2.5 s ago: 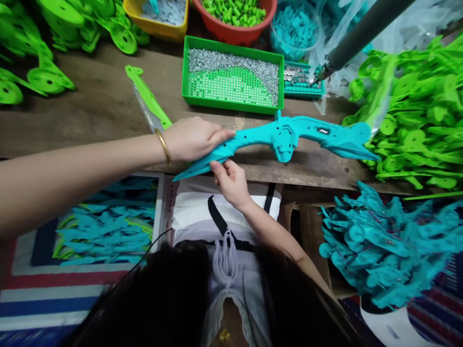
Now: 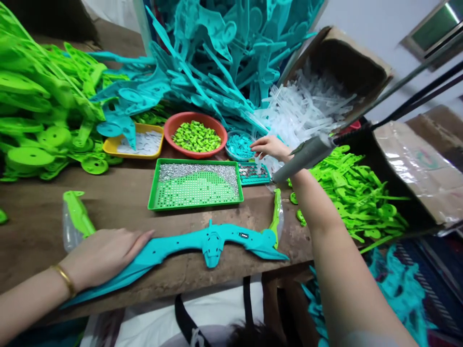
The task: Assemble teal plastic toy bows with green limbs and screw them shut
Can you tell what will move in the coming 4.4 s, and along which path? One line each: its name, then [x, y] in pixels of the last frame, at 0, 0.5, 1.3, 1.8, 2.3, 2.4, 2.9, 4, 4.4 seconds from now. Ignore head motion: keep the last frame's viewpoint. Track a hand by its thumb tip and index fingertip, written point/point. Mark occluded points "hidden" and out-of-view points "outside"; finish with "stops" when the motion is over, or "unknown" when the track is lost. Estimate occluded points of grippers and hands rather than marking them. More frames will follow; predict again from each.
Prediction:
small teal plastic cover: hidden hidden [262, 139] [265, 225] hidden hidden hidden hidden hidden
left hand: [148, 236]/[139, 249] [150, 236]/[143, 246] [152, 236]/[138, 247] [153, 234]/[130, 247] [154, 233]/[127, 250] [154, 233]/[127, 250] [152, 234]/[130, 250] stops
right hand: [250, 149]/[251, 148] [240, 153]/[237, 150] [261, 139]/[261, 137] [266, 224]/[266, 217] [239, 234]/[239, 235] [240, 238]/[240, 238] [239, 235]/[240, 236] [240, 240]/[238, 231] [238, 241]/[236, 233]

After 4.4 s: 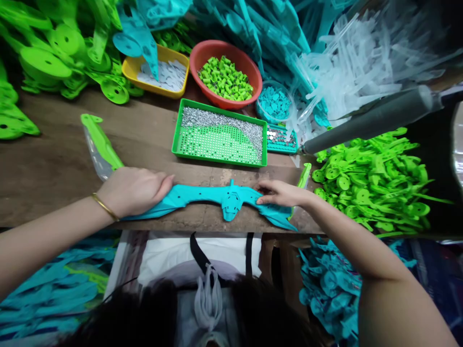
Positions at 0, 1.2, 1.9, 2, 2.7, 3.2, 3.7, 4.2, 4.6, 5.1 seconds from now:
teal toy bow with green limbs: [230, 199] [246, 197] [245, 194] [241, 194] [225, 197] [232, 195] stops
gray electric screwdriver: [369, 122] [379, 128] [214, 82] [201, 95] [130, 59] [169, 47] [200, 96] [203, 95] [192, 90] [197, 92]
left hand: [173, 179]/[157, 187] [196, 185]/[186, 187] [161, 148]/[147, 132] [161, 146]/[154, 138] [168, 146]/[164, 148] [170, 148]/[165, 148] stops
right hand: [256, 202]/[253, 195] [342, 144]/[348, 133] [179, 87]/[183, 81] [172, 95]/[176, 87] [123, 77]/[127, 56] [164, 74]/[171, 62] [186, 97]/[191, 94] [186, 98]/[192, 94] [178, 94]/[192, 99] [180, 96]/[188, 97]

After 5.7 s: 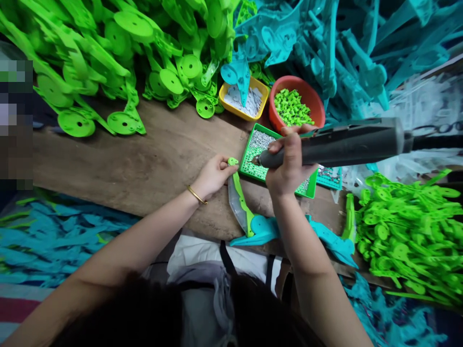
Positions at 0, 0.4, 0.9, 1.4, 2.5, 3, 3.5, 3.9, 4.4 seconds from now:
teal toy bow with green limbs: [292, 227] [288, 226] [298, 229] [297, 230] [307, 234] [305, 235] [306, 236] [304, 235] [294, 218]
gray electric screwdriver: [334, 146] [289, 134] [351, 134] [325, 152] [312, 185] [309, 204] [328, 173] [341, 152] [315, 149]
left hand: [242, 168]/[235, 164] [245, 167]/[234, 165] [227, 170]/[229, 162] [236, 171]/[231, 174] [236, 206]/[217, 170] [236, 211]/[218, 179] [235, 211]/[218, 183] [248, 219]/[234, 197] [243, 199]/[228, 186]
right hand: [287, 135]/[290, 118] [246, 131]/[248, 122] [302, 124]/[302, 112] [294, 140]/[294, 136] [262, 181]/[267, 164] [257, 203]/[265, 186] unknown

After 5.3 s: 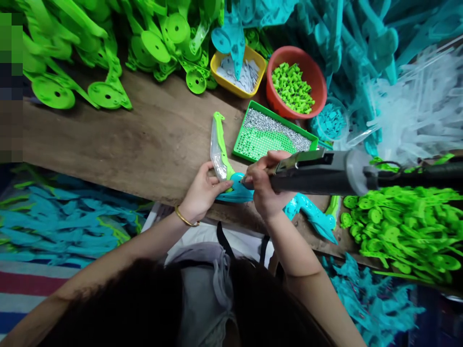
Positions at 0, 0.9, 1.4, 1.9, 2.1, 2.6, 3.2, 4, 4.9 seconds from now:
teal toy bow with green limbs: [290, 203] [287, 194] [286, 202] [283, 200] [286, 194] [287, 194] [290, 197] [285, 205] [288, 197]
gray electric screwdriver: [313, 173] [316, 130] [318, 178] [284, 167] [330, 126] [323, 127] [354, 139] hidden [315, 133]
left hand: [238, 182]/[222, 167] [231, 176]/[217, 160] [225, 173]/[219, 161] [225, 173]/[217, 161] [224, 172]/[213, 162] [220, 190]/[211, 189] [218, 187]/[208, 186] [214, 190]/[199, 182] [235, 186]/[238, 178]
right hand: [250, 170]/[259, 153] [282, 118]/[294, 107] [252, 172]/[271, 146] [223, 166]/[248, 133] [292, 117]/[299, 104] [291, 122]/[288, 117] [312, 127]/[322, 109] unknown

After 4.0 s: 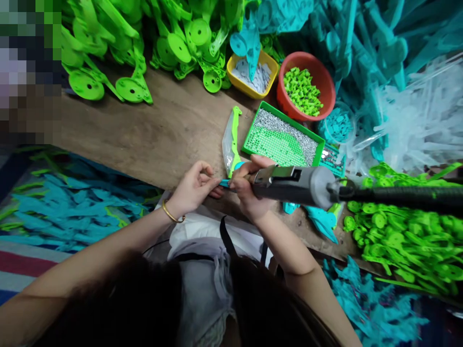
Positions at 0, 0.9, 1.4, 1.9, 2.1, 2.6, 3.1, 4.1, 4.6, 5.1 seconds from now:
teal toy bow with green limbs: [292, 200] [295, 193] [290, 198] [288, 197] [279, 188] [279, 187] [277, 187] [277, 187] [273, 185] [272, 185]
gray electric screwdriver: hidden [324, 133] [353, 191] [346, 176] [354, 145] [339, 146] [353, 174] [336, 144] [376, 172] [355, 166]
left hand: [225, 183]/[211, 176] [245, 180]/[248, 173] [262, 196]/[259, 177] [257, 193]/[255, 175] [246, 187]/[244, 166] [258, 184]/[252, 178] [258, 184]/[257, 175] [259, 185]/[254, 176] [272, 205]/[272, 171] [270, 202]/[269, 171]

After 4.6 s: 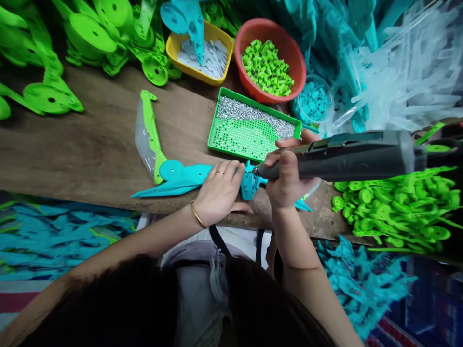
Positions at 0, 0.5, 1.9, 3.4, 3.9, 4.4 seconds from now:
teal toy bow with green limbs: [249, 180] [248, 180] [249, 180] [236, 181] stops
gray electric screwdriver: [340, 158] [320, 152] [326, 209] [342, 180] [348, 182] [375, 152]
left hand: [251, 202]/[245, 165] [250, 199]/[243, 165] [248, 196]/[243, 165] [252, 183]/[248, 170] stops
right hand: [286, 154]/[301, 132] [271, 149]/[284, 127] [270, 199]/[286, 174] [287, 171]/[301, 159] [293, 173]/[309, 155] [313, 143]/[329, 125]

